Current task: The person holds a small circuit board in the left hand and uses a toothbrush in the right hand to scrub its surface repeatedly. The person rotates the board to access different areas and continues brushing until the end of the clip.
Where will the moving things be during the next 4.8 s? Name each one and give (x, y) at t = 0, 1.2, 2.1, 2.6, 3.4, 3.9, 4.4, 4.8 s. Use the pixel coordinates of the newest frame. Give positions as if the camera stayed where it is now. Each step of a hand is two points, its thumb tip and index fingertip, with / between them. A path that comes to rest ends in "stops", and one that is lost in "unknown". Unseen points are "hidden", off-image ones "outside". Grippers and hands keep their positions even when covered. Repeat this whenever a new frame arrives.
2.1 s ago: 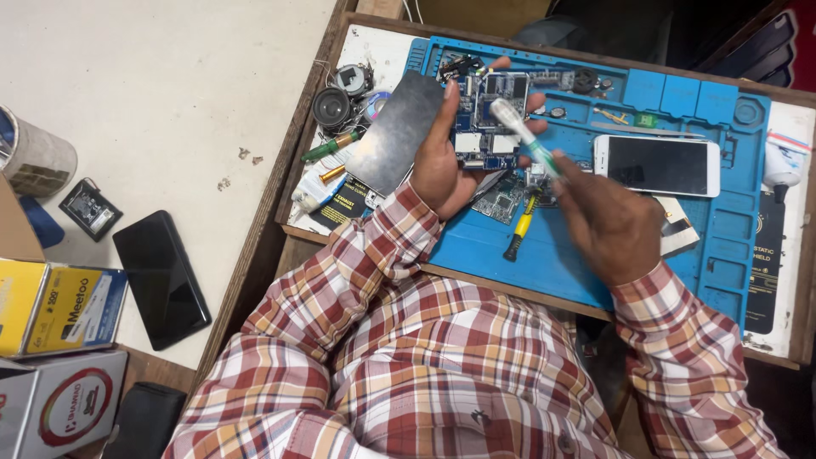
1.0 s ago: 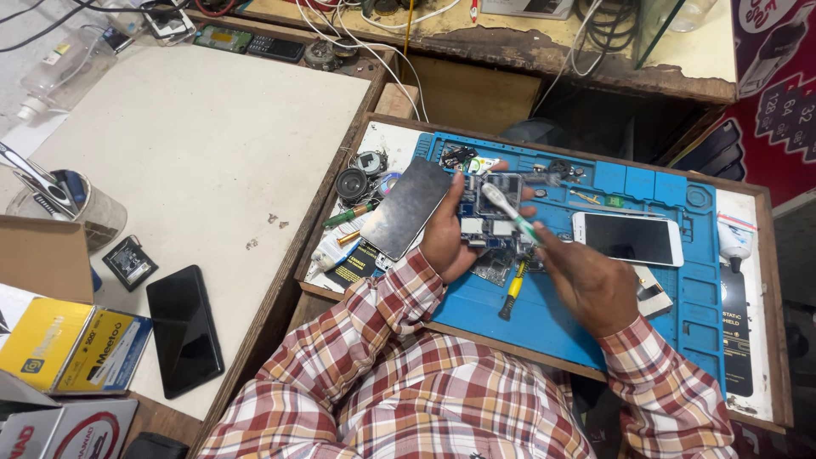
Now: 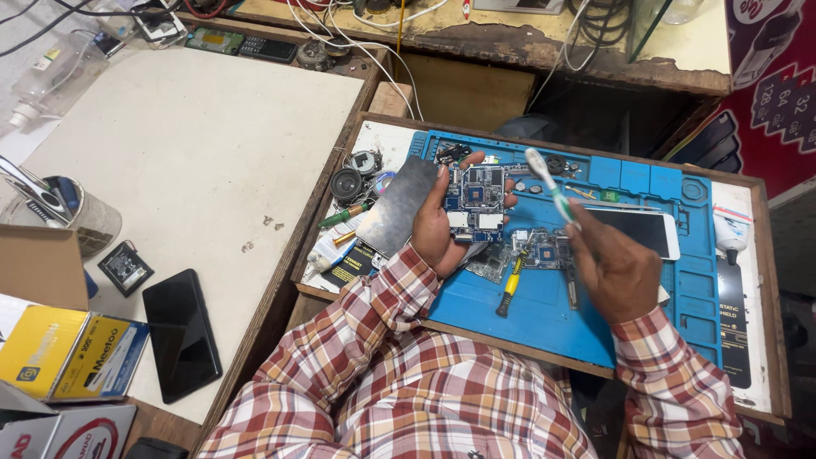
blue circuit board: (477, 203) (475, 206) (494, 221) (500, 227) (499, 220) (491, 215) (481, 201) (489, 213)
white and green toothbrush: (561, 201) (527, 232) (537, 219) (534, 219) (525, 225) (525, 224) (506, 240) (511, 232)
left hand: (441, 168)/(484, 154) (446, 169)/(476, 170) (466, 180)/(496, 192) (476, 189)/(504, 204) (470, 185)/(497, 206) (447, 175)/(505, 166) (438, 175)/(492, 157) (449, 182)/(503, 165)
right hand: (569, 233)/(572, 200) (544, 263)/(537, 229) (553, 247)/(550, 215) (551, 251)/(547, 217) (540, 255)/(537, 219) (541, 258)/(537, 224) (526, 268)/(517, 236) (530, 264)/(523, 233)

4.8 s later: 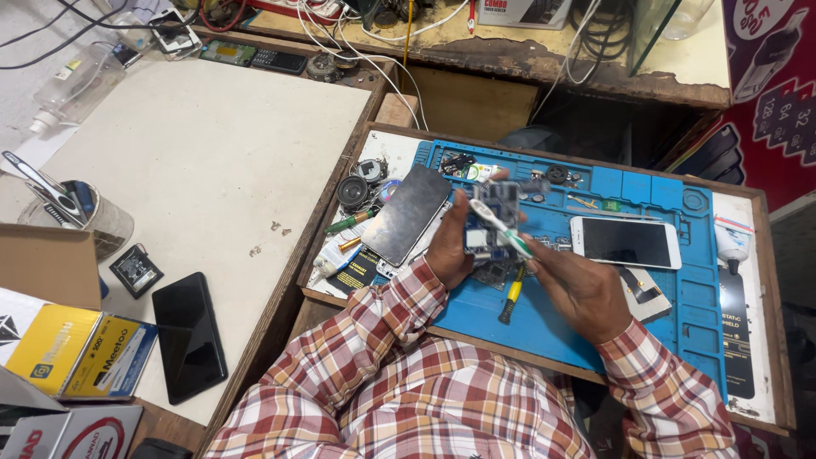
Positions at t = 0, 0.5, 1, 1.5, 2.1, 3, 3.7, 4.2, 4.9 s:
blue circuit board: (492, 219) (474, 200) (467, 200) (466, 193) (465, 193) (483, 203) (484, 211) stops
white and green toothbrush: (514, 238) (537, 225) (540, 236) (524, 248) (513, 243) (504, 248) (530, 223) (509, 238) (506, 237)
left hand: (453, 188)/(506, 173) (427, 177)/(476, 154) (418, 174)/(472, 154) (416, 176)/(459, 150) (421, 178)/(453, 146) (440, 181)/(484, 157) (441, 182)/(492, 161) (449, 188)/(497, 165) (444, 182)/(497, 165)
right hand: (532, 270)/(526, 239) (551, 254)/(550, 221) (568, 262)/(562, 240) (549, 270)/(542, 249) (538, 273)/(528, 245) (528, 280)/(520, 246) (546, 258)/(544, 226) (530, 277)/(523, 242) (530, 273)/(523, 242)

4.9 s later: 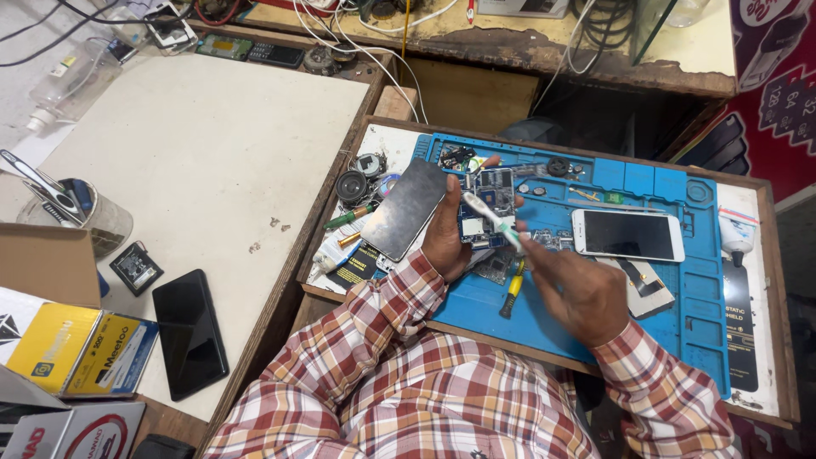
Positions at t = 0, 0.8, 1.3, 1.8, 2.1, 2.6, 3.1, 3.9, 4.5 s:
blue circuit board: (486, 208) (493, 219) (467, 191) (482, 207) (468, 194) (495, 217) (495, 214) (483, 204) (477, 207)
white and green toothbrush: (507, 232) (535, 218) (501, 244) (526, 221) (519, 232) (532, 222) (517, 232) (508, 235) (529, 224)
left hand: (443, 177)/(498, 158) (452, 179)/(513, 173) (419, 171)/(463, 145) (441, 175)/(490, 154) (422, 171)/(472, 148) (455, 185)/(509, 170) (454, 190)/(504, 163) (437, 178)/(494, 156) (435, 173)/(486, 158)
right hand: (532, 268)/(525, 237) (552, 252)/(550, 221) (526, 282)/(516, 246) (545, 258)/(541, 227) (541, 268)/(536, 238) (546, 257)/(545, 224) (531, 270)/(528, 233) (533, 272)/(525, 238) (544, 261)/(541, 228)

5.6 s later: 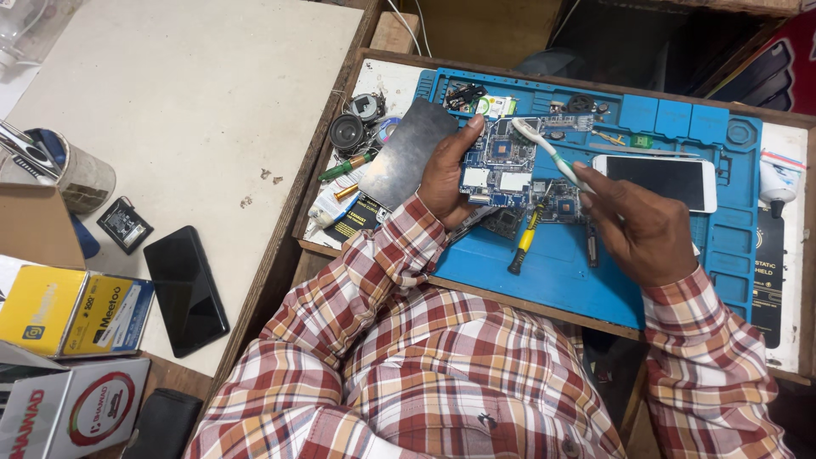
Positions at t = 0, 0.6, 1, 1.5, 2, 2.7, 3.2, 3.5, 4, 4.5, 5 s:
blue circuit board: (500, 162) (498, 155) (494, 158) (498, 163) (499, 165) (505, 162) (486, 149) (507, 174) (501, 164) (477, 137) (489, 155)
white and green toothbrush: (562, 164) (561, 173) (580, 156) (575, 173) (576, 164) (564, 168) (527, 198) (554, 166) (539, 178) (518, 199) (542, 175)
left hand: (476, 118)/(510, 126) (473, 115)/(505, 123) (472, 113)/(503, 125) (474, 116)/(503, 132) (474, 123)/(499, 140) (474, 118)/(515, 128) (444, 112)/(509, 117) (471, 129)/(530, 127) (458, 122)/(524, 109) (425, 109)/(475, 79) (446, 122)/(499, 90)
right hand: (582, 203)/(579, 163) (594, 208)/(580, 172) (619, 195)/(602, 159) (614, 209)/(596, 171) (611, 198)/(599, 163) (595, 210)/(583, 168) (565, 231)/(546, 198) (582, 208)/(577, 168) (569, 216)/(557, 182) (549, 233)/(532, 198) (564, 212)/(557, 170)

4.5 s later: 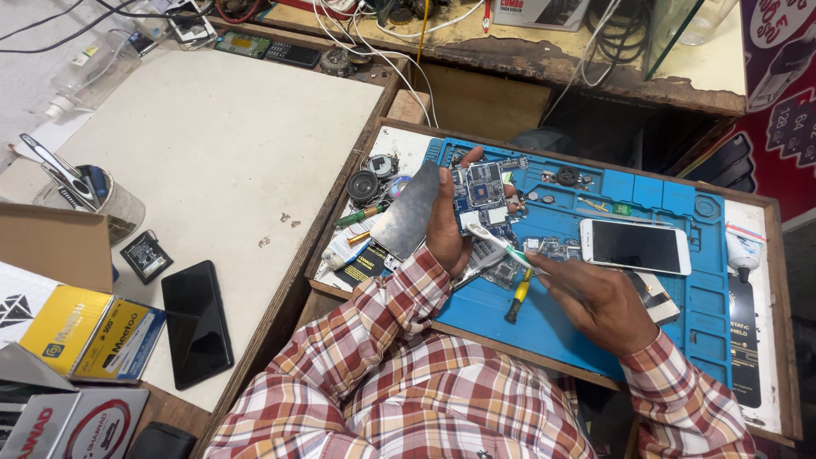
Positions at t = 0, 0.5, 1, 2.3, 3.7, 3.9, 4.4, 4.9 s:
blue circuit board: (482, 199) (493, 215) (500, 218) (498, 216) (507, 227) (506, 225) (474, 197) (474, 201)
white and green toothbrush: (518, 255) (539, 235) (526, 239) (520, 242) (527, 238) stops
left hand: (440, 173)/(481, 151) (457, 184)/(502, 161) (463, 185)/(511, 169) (459, 183)/(511, 169) (470, 186)/(526, 178) (467, 183)/(524, 176) (428, 168)/(477, 150) (431, 164)/(485, 155)
right hand: (545, 288)/(530, 254) (559, 269)/(552, 232) (552, 275)/(541, 241) (544, 282)/(535, 244) (547, 276)/(540, 236) stops

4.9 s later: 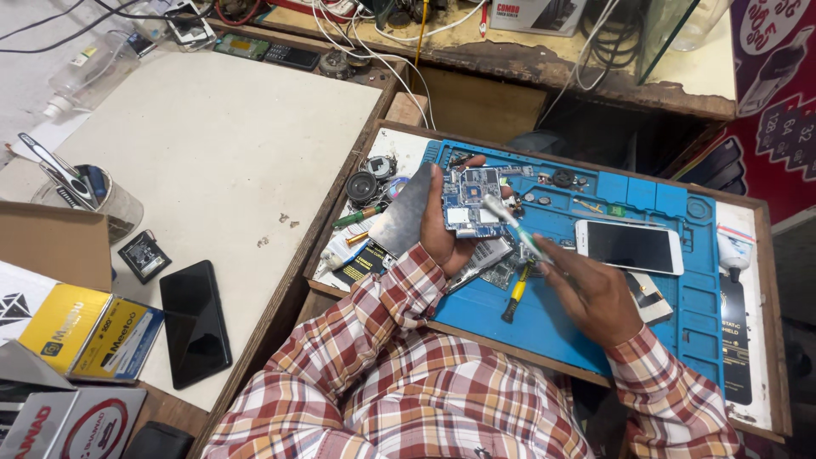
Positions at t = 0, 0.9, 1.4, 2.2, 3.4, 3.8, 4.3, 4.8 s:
blue circuit board: (472, 203) (488, 192) (484, 194) (497, 206) (514, 243) (491, 198) (498, 208) (492, 204)
white and green toothbrush: (525, 238) (523, 247) (539, 232) (542, 230) (542, 233) (521, 240) (526, 240) (530, 234)
left hand: (429, 167)/(483, 157) (462, 189)/(477, 153) (467, 193)/(496, 176) (474, 207)/(505, 185) (490, 246)/(526, 223) (463, 199)/(489, 157) (492, 217)/(508, 182) (474, 207)/(504, 187)
right hand: (544, 273)/(537, 235) (542, 280)/(534, 245) (562, 269)/(553, 239) (563, 268)/(556, 236) (555, 272)/(554, 235) (541, 284)/(535, 248) (551, 281)/(540, 250) (553, 275)/(544, 245)

